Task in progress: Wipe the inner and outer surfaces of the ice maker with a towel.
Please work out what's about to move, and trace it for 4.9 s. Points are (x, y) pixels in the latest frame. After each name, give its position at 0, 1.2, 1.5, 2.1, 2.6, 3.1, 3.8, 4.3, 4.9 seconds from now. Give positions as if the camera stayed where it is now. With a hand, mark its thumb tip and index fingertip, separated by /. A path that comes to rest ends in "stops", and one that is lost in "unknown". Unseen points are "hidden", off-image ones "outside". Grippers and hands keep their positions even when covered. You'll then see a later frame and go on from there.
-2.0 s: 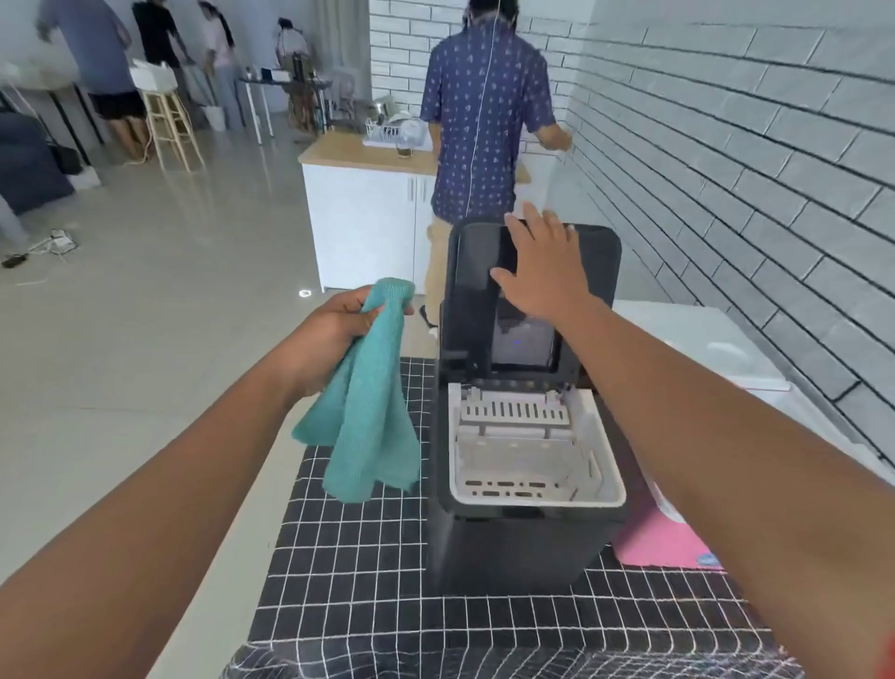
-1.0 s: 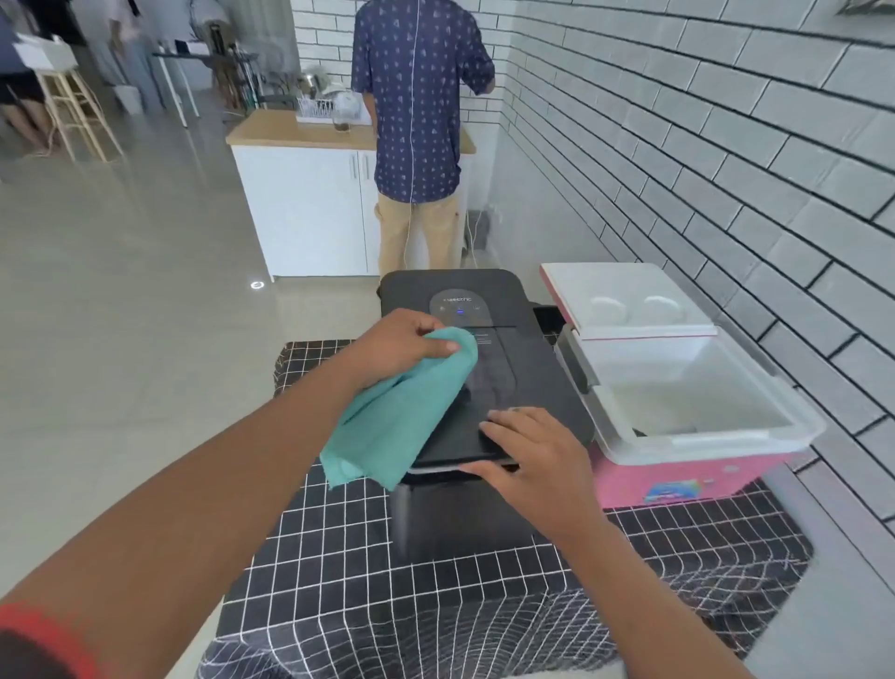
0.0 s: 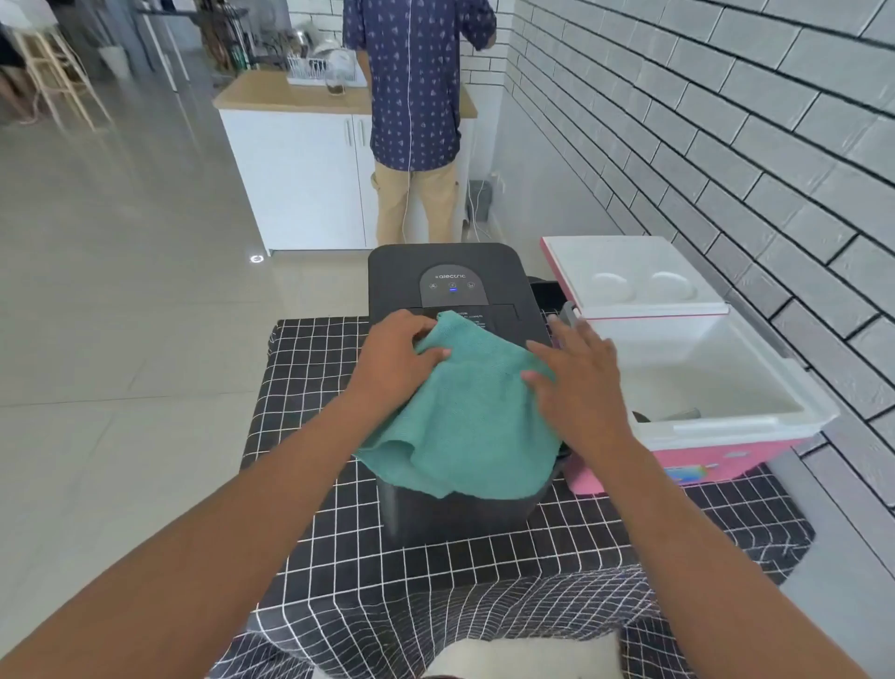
teal towel: (468, 413) (497, 328) (515, 415) (520, 404) (414, 404) (400, 339) (397, 407) (425, 406) (457, 401)
left hand: (448, 352)/(443, 335) (436, 334)/(410, 301) (429, 332)/(409, 301) (496, 349)/(462, 323) (417, 367)/(428, 320) (429, 295)/(401, 259) (442, 365)/(412, 321) (519, 371)/(483, 329) (447, 377)/(391, 352)
right hand: (526, 371)/(527, 346) (484, 296)/(492, 268) (489, 394)/(488, 349) (557, 353)/(533, 325) (501, 323)/(502, 301) (498, 321)/(502, 295) (502, 324)/(505, 298) (552, 373)/(544, 336) (550, 361)/(543, 364)

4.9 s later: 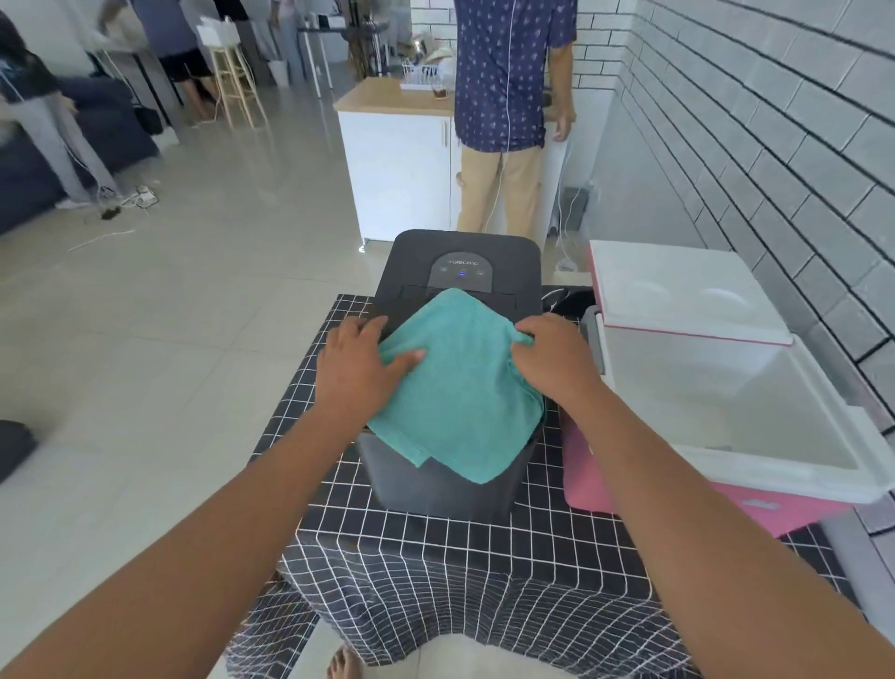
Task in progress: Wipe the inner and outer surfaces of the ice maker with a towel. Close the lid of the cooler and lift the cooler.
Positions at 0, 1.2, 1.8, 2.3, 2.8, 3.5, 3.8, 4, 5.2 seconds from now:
teal towel: (457, 385) (235, 428) (312, 430) (297, 429) (326, 455) stops
pink and white cooler: (720, 413) (720, 413) (720, 413) (720, 413) (720, 413) (720, 413) (720, 413) (720, 413) (709, 399)
left hand: (420, 348)/(381, 319) (237, 386)/(231, 385) (308, 384)/(315, 381) (299, 370)/(309, 367) (283, 267)/(295, 279) (602, 253)/(599, 273) (665, 280)/(666, 289) (655, 288)/(647, 277) (724, 222)/(689, 134)
right hand: (526, 351)/(523, 354) (279, 385)/(277, 382) (349, 389)/(357, 388) (318, 377)/(336, 373) (304, 290)/(325, 275) (686, 298)/(733, 262) (774, 308)/(821, 271) (785, 294)/(825, 260) (751, 230)/(815, 153)

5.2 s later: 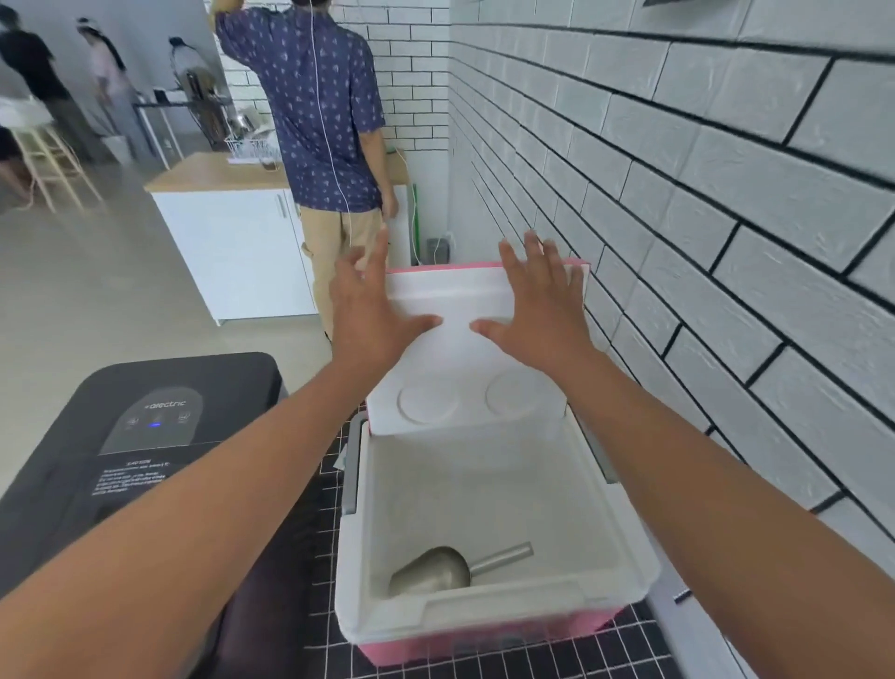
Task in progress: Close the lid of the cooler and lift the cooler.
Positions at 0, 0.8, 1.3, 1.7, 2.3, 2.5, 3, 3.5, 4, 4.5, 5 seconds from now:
pink and white cooler: (487, 504) (476, 566) (484, 587) (472, 548) (481, 528) (489, 525) (488, 515) (484, 539) (454, 608) outside hidden
left hand: (442, 318)/(381, 233) (426, 383)/(398, 349) (456, 568)/(434, 485) (466, 570)/(448, 501) (454, 478)/(422, 429) (453, 447)/(419, 394) (455, 439)/(445, 380) (458, 433)/(473, 398) (470, 464)/(533, 432) unknown
right hand: (473, 321)/(508, 240) (527, 400)/(535, 326) (530, 549)/(531, 493) (512, 569)/(524, 518) (511, 488)/(521, 437) (502, 436)/(510, 391) (488, 401)/(482, 380) (520, 425)/(504, 396) (565, 542)/(588, 465) unknown

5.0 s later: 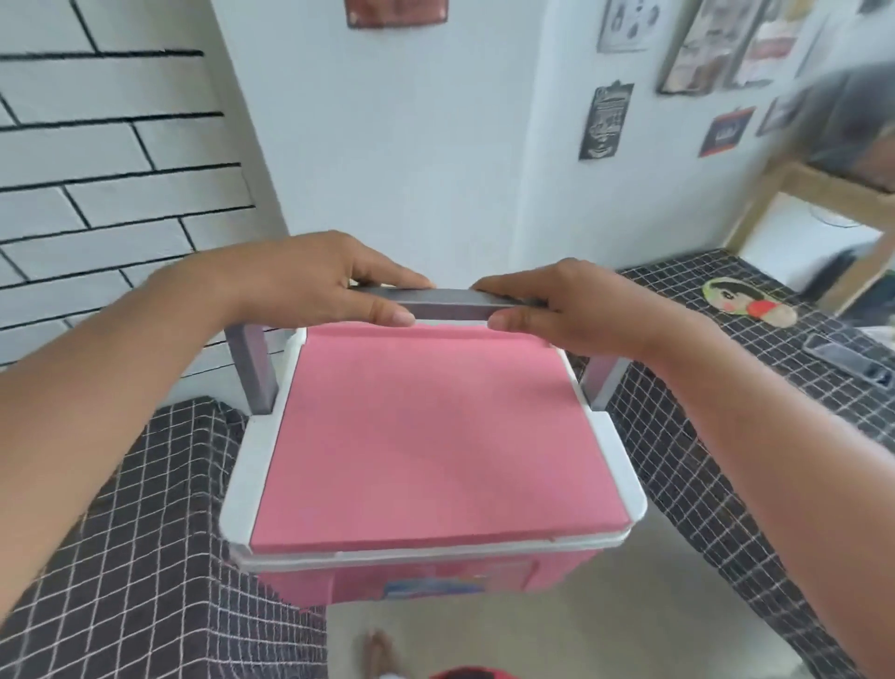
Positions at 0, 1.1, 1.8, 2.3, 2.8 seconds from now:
pink and white cooler: (436, 448) outside outside outside outside
left hand: (416, 319)/(444, 288) outside outside outside outside
right hand: (491, 312)/(466, 294) outside outside outside outside

